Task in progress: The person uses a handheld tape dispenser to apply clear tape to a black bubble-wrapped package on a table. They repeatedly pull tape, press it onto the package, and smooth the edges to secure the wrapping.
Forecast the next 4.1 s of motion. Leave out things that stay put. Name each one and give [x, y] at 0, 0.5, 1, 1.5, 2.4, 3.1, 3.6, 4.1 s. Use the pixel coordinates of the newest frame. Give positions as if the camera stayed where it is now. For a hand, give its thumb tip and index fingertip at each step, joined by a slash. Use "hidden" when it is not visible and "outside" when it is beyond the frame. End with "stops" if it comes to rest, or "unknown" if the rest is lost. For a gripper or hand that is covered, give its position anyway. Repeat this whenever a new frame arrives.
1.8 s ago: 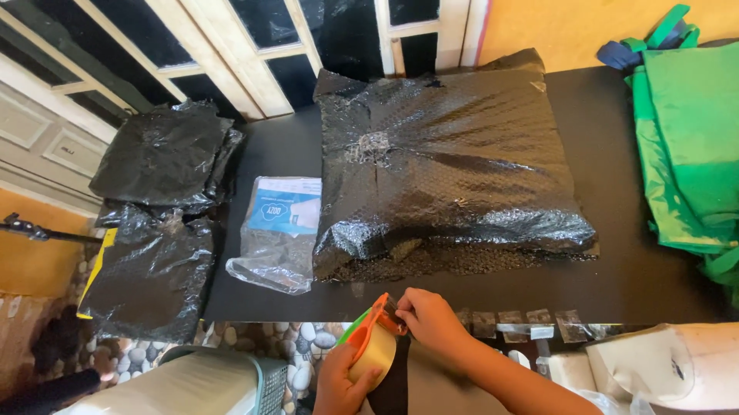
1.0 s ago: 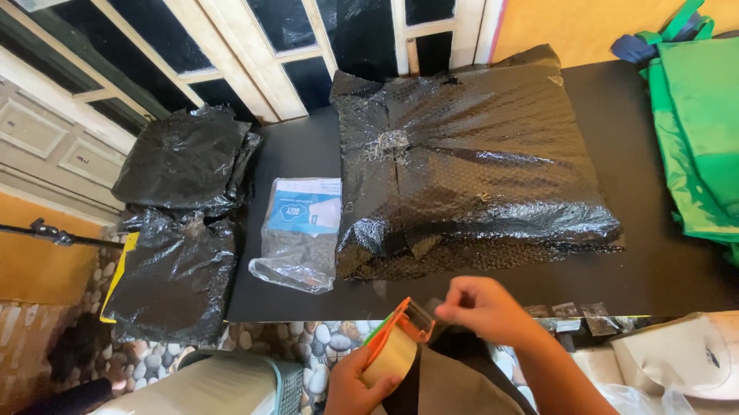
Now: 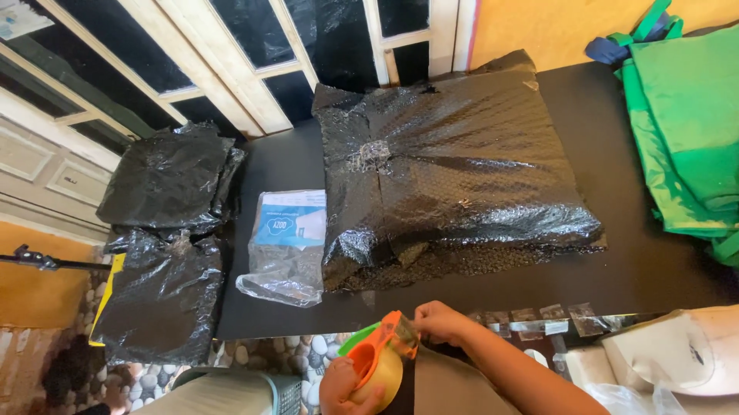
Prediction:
orange and green tape dispenser: [376, 362] [350, 359] [294, 365] [256, 277] [277, 272] stops
large black bubble-wrapped package: [450, 179] [450, 179] [450, 179] [450, 179] [442, 175] [445, 166] [445, 165] [451, 164]
piece of clear tape: [406, 334] [448, 326] [441, 329] stops
left hand: [380, 384]/[356, 387] [335, 382]/[332, 371] [276, 384]/[277, 398] [280, 293]/[263, 277] [436, 267]/[432, 246] [440, 266]/[417, 235] [422, 254]/[416, 241] [447, 233]/[446, 225]
right hand: [409, 329]/[421, 327] [447, 315]/[449, 314] [440, 321]/[442, 319] [463, 330]/[464, 328] [461, 243]/[453, 232] [475, 239]/[470, 232] [473, 223]/[468, 219] [468, 217]/[469, 217]

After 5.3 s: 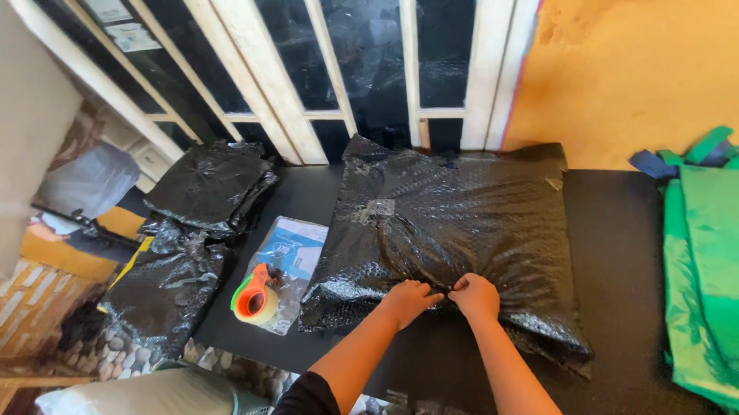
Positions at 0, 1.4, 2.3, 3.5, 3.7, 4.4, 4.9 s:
large black bubble-wrapped package: [453, 244] [433, 244] [446, 242] [448, 247] [446, 248] [442, 248] [435, 245]
piece of clear tape: hidden [523, 403] [444, 305] [434, 306] [439, 301] [442, 311] [442, 311]
left hand: [415, 309]/[441, 295] [403, 295]/[443, 292] [428, 309]/[439, 293] [409, 282]/[406, 278] [334, 277]/[334, 275] [314, 314]/[309, 308] [313, 321]/[310, 316]
right hand: [452, 296]/[458, 292] outside/[534, 413] [442, 301]/[441, 306] [441, 316]/[436, 311] [441, 317]/[437, 307] [388, 363]/[382, 360] [330, 359]/[334, 319]

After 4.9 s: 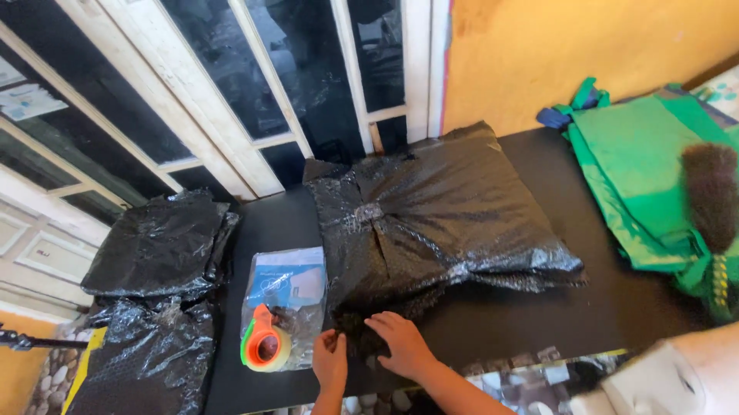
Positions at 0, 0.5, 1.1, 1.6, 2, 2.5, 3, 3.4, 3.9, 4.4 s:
large black bubble-wrapped package: [433, 219] [434, 222] [428, 219] [428, 218] [430, 216] [427, 218] [431, 217] [431, 215] [423, 219] [414, 222]
piece of clear tape: hidden hidden hidden hidden hidden [553, 360] [528, 334] [353, 300] [350, 295] [350, 292]
left hand: [341, 334]/[334, 332] [356, 325]/[360, 314] [357, 321]/[355, 327] [350, 319]/[342, 312] [343, 302]/[347, 296] [343, 300]/[346, 298] [342, 300]/[347, 300] [343, 301]/[346, 298] [343, 303]/[346, 298] [345, 293]/[339, 300]
right hand: [376, 359]/[365, 320] [375, 335]/[371, 336] [349, 315]/[351, 311] [356, 299]/[355, 301] [355, 297]/[358, 290] [566, 358]/[585, 361] [542, 344]/[543, 347] [361, 304]/[361, 305] [350, 292]/[355, 299] [352, 292]/[356, 302]

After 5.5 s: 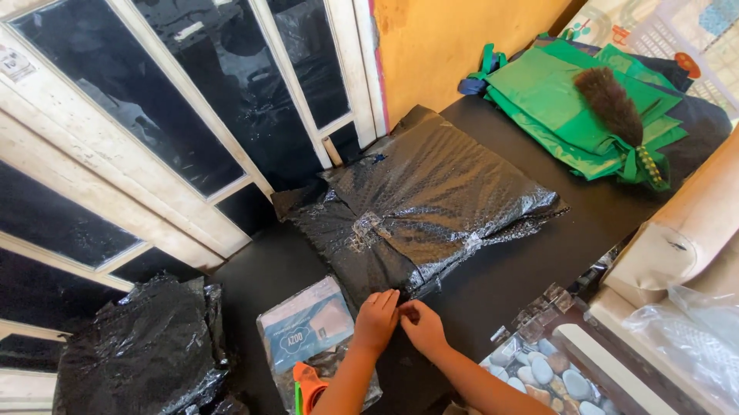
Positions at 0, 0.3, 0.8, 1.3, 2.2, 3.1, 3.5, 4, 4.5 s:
large black bubble-wrapped package: [421, 207] [421, 206] [414, 206] [432, 203] [443, 190] [445, 182] [445, 183] [435, 189] [432, 192]
left hand: [398, 306]/[399, 291] [399, 308]/[398, 293] [384, 307]/[378, 288] [540, 261]/[544, 234] [522, 227]/[527, 220] [524, 217]/[519, 195] [521, 208]/[527, 204] [503, 215]/[519, 206] [503, 217]/[516, 207]
right hand: [401, 314]/[398, 312] [427, 332]/[425, 330] [537, 272]/[538, 265] [554, 227]/[558, 222] [542, 236]/[521, 218] [533, 205]/[544, 195] [529, 205]/[543, 189] [586, 275]/[586, 281] [573, 295]/[578, 297]

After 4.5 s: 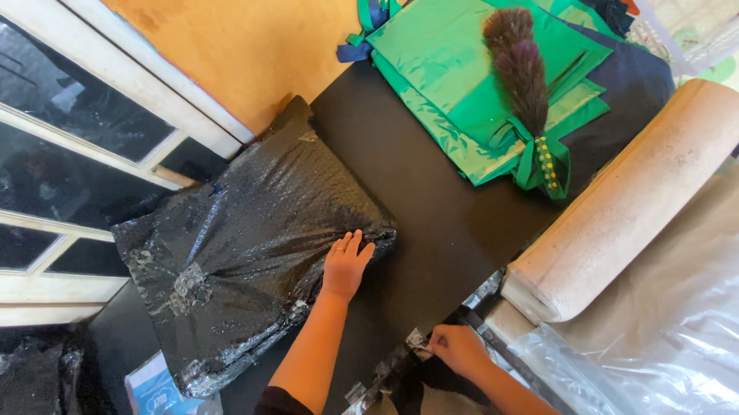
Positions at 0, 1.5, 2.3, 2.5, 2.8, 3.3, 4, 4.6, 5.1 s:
large black bubble-wrapped package: [254, 251] [260, 245] [258, 242] [257, 243] [259, 243] [259, 253] [347, 270] [286, 285] [282, 286]
piece of clear tape: [418, 341] [376, 246] [377, 246] [378, 246] [381, 255] [381, 255] hidden hidden hidden
navy blue bag with strap handles: hidden hidden hidden hidden hidden hidden [389, 151] [389, 151] [387, 219]
left hand: [362, 254]/[371, 245] [370, 238]/[359, 242] [373, 229]/[359, 238] [374, 228]/[359, 238] [315, 285]/[321, 287] [297, 337]/[279, 359] [276, 313]/[245, 313] [279, 403]/[240, 384] [241, 384]/outside
right hand: [429, 347]/[433, 349] [384, 240]/[389, 245] [375, 250]/[398, 244] [372, 234]/[401, 230] [399, 202]/[401, 215] [353, 215]/[368, 205] [439, 331]/[425, 345] outside/[271, 406] [387, 241]/[417, 229]

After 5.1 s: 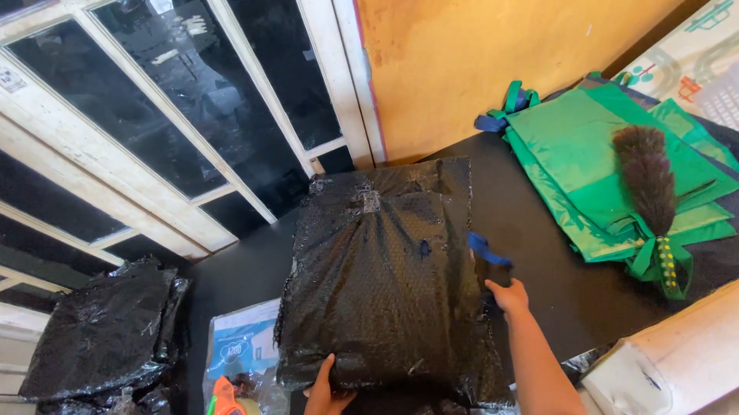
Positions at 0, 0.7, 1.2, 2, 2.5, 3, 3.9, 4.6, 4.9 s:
large black bubble-wrapped package: [383, 282] [375, 289] [398, 273] [389, 277] [394, 269] [396, 270] [398, 275] [396, 280] [397, 282]
navy blue bag with strap handles: [491, 259] [488, 315] [419, 346] [451, 351] [416, 310] [448, 293] hidden hidden hidden
left hand: [331, 351]/[308, 386] [310, 355]/[289, 368] [335, 312]/[320, 289] [396, 329]/[397, 324] [370, 311]/[365, 328] [418, 349]/[409, 357] [443, 337]/[459, 315] [443, 351]/[439, 331] [430, 383]/[417, 350]
right hand: [487, 278]/[515, 279] [507, 346]/[494, 330] [418, 351]/[421, 347] [479, 356]/[470, 346] [451, 275]/[443, 265] [433, 227]/[414, 253] [474, 290]/[479, 290] [446, 336]/[442, 335] [449, 330]/[439, 319]

